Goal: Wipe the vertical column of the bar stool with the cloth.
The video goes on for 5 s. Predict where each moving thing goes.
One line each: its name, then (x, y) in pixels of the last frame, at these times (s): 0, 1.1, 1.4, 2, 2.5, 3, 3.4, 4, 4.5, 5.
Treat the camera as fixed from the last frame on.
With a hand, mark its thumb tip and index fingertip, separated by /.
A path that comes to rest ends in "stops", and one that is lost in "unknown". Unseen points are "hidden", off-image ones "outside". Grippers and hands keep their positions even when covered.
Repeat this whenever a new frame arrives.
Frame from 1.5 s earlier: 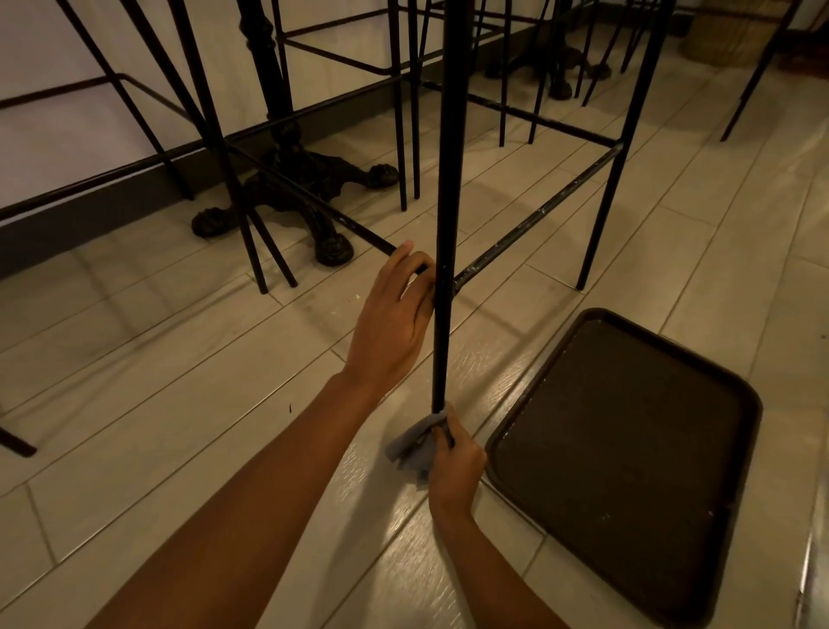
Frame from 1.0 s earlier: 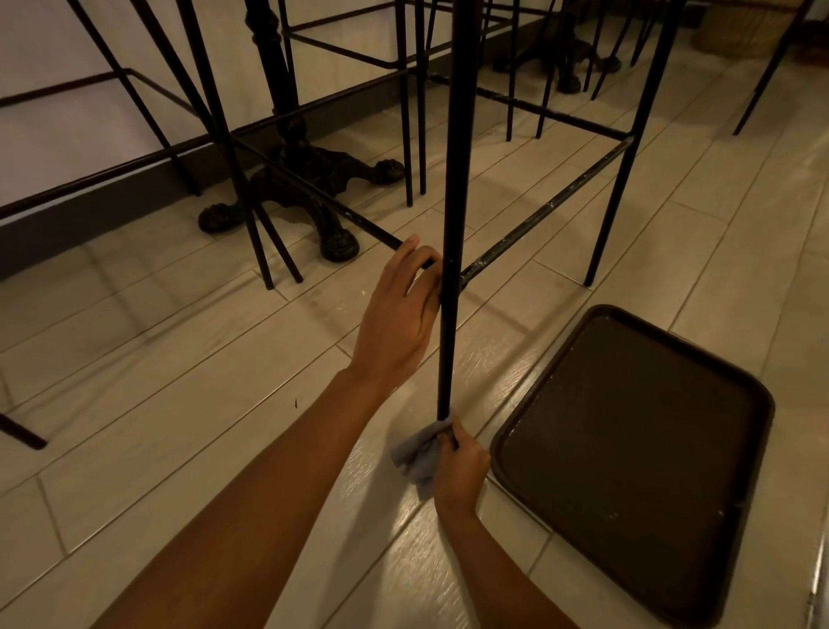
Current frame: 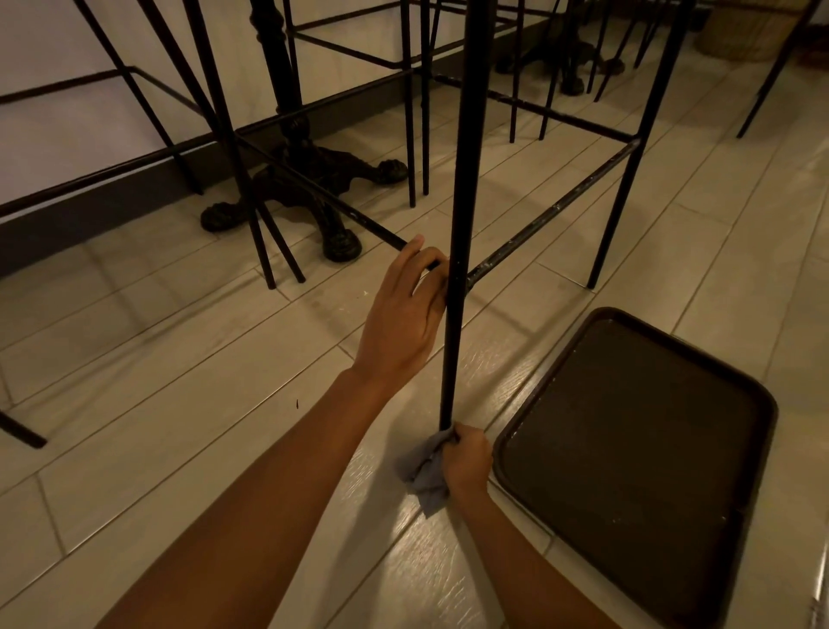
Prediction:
gray cleaning cloth: (426, 469) (451, 361) (460, 352) (507, 339) (514, 318) (528, 306) (548, 254) (527, 266) (519, 252) (533, 248)
left hand: (452, 280)/(451, 263) (462, 281)/(443, 260) (453, 293)/(439, 265) (528, 364)/(515, 291) (513, 306)/(489, 268) (509, 272)/(504, 226) (563, 251)/(571, 193) (493, 289)/(476, 251) (499, 277)/(476, 245) (504, 258)/(496, 229)
right hand: (450, 437)/(440, 431) (462, 320)/(448, 312) (467, 309)/(457, 312) (510, 282)/(507, 275) (527, 275)/(531, 266) (564, 265)/(558, 248) (553, 240)/(555, 221) (551, 235)/(529, 212) (557, 256)/(530, 215) (562, 256)/(528, 219)

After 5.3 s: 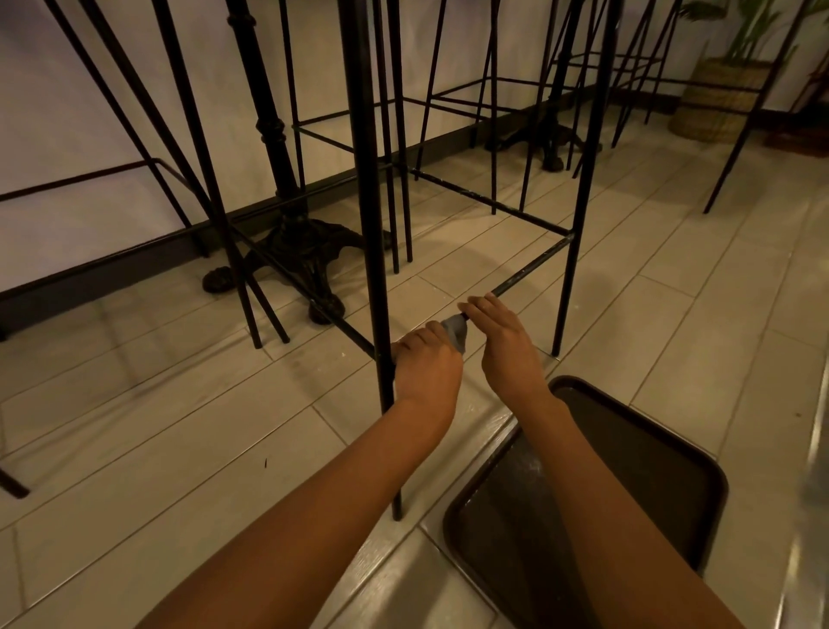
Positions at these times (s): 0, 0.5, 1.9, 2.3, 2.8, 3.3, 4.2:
gray cleaning cloth: (455, 332) (463, 325) (477, 314) (422, 325) (470, 313) (479, 296) (488, 287)
left hand: (429, 366)/(415, 350) (440, 341)/(436, 309) (453, 340)/(449, 310) (470, 346)/(464, 295) (424, 369)/(422, 320) (442, 349)/(442, 295) (463, 327)/(457, 286)
right hand: (499, 342)/(466, 304) (497, 343)/(471, 301) (511, 344)/(490, 286) (478, 328)/(472, 284) (439, 335)/(432, 319) (475, 301)/(469, 301) (489, 294)/(479, 293)

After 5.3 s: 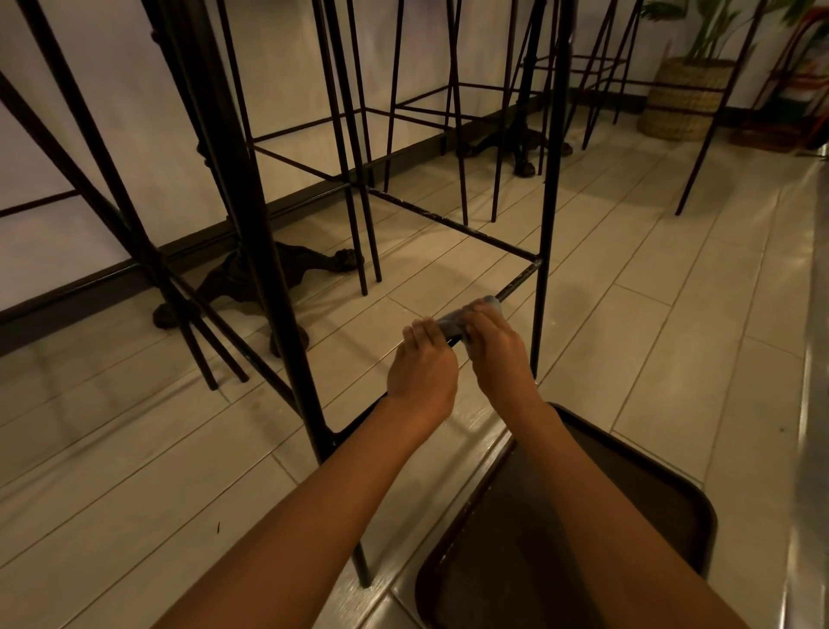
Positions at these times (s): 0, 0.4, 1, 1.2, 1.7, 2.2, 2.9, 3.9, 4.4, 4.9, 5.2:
gray cleaning cloth: (459, 320) (462, 318) (466, 313) (475, 304) (480, 300) (494, 290) (501, 281) (507, 273) stops
left hand: (441, 360)/(424, 313) (452, 343)/(428, 308) (450, 371)/(434, 369) (452, 366)/(436, 367) (452, 360)/(437, 363) (452, 365)/(438, 369) (464, 352)/(450, 350) stops
right hand: (464, 328)/(456, 321) (468, 329)/(458, 320) (476, 325)/(468, 315) (481, 311)/(474, 304) (489, 310)/(480, 302) (502, 299)/(489, 292) (511, 291)/(495, 284) (522, 277)/(504, 276) (518, 279)/(499, 280) (516, 278)/(497, 282) (522, 277)/(505, 272)

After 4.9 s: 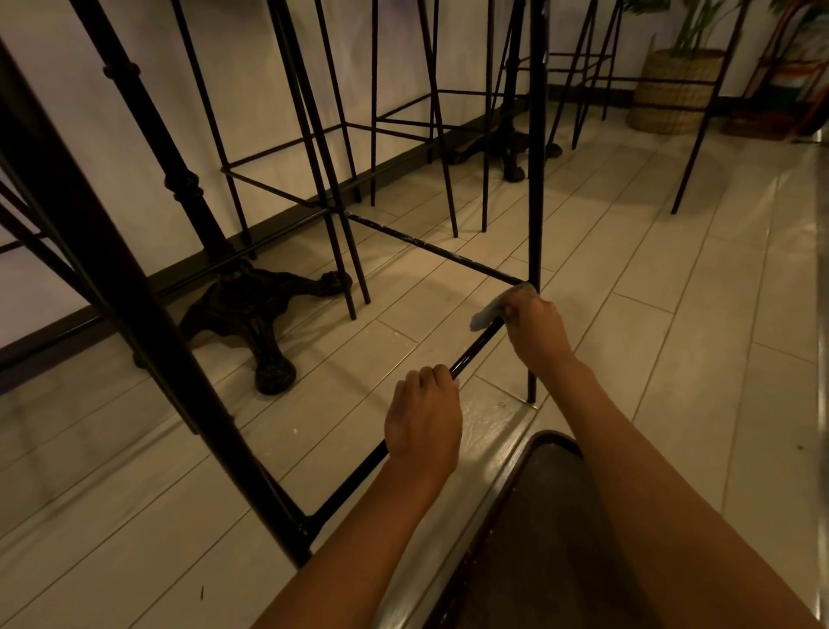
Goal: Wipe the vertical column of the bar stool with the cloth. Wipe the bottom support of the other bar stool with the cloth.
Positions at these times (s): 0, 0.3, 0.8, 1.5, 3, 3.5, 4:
gray cleaning cloth: (494, 310) (497, 304) (497, 307) (468, 343) (630, 30) (603, 78) (532, 68)
left hand: (446, 406)/(434, 401) (448, 402)/(436, 399) (445, 415)/(436, 407) (468, 349)/(451, 364) outside/(569, 36) (596, 99)/(570, 107) (521, 68)/(503, 82)
right hand: (505, 311)/(484, 319) (512, 310)/(493, 305) (511, 310)/(496, 304) (483, 351)/(467, 346) outside (588, 36)/(564, 42) (516, 44)/(500, 45)

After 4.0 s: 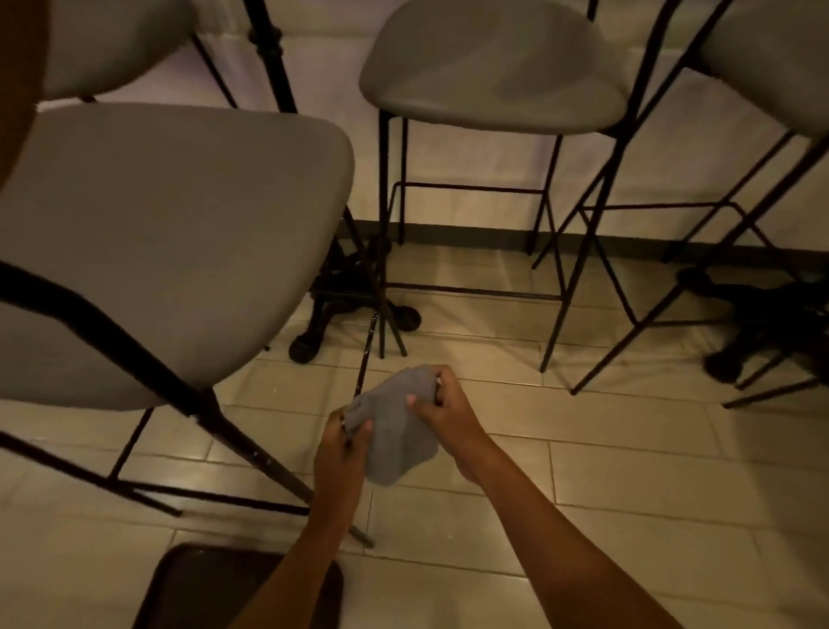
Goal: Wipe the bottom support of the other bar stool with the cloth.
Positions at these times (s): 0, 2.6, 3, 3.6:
gray cleaning cloth: (394, 424) (368, 311) (363, 314) (360, 320)
left hand: (369, 420)/(367, 409) (350, 437)/(343, 415) stops
right hand: (407, 393)/(412, 375) (378, 316)/(374, 308) (367, 321)/(365, 314) (365, 330)/(367, 319)

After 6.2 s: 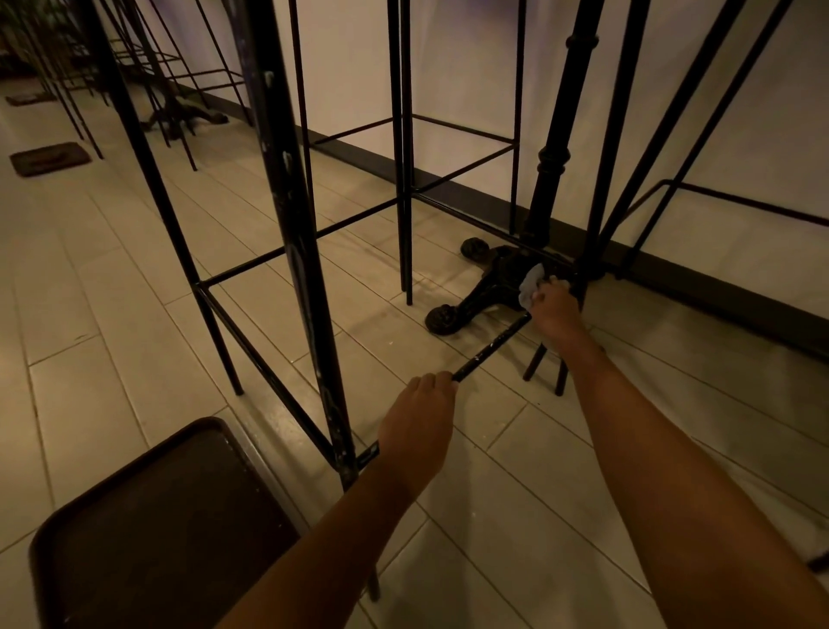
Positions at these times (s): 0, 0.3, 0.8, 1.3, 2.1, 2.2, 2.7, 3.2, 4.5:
gray cleaning cloth: (532, 287) (525, 295) (518, 302) (515, 306) (494, 331) (509, 317) (514, 309) (483, 337) (528, 290)
right hand: (539, 292)/(541, 287) (535, 298)/(534, 294) (528, 303)/(519, 308) (521, 308)/(513, 307) (508, 330)/(505, 331) (516, 321)/(511, 318) (523, 318)/(518, 308) (491, 343)/(481, 322) (532, 297)/(536, 290)

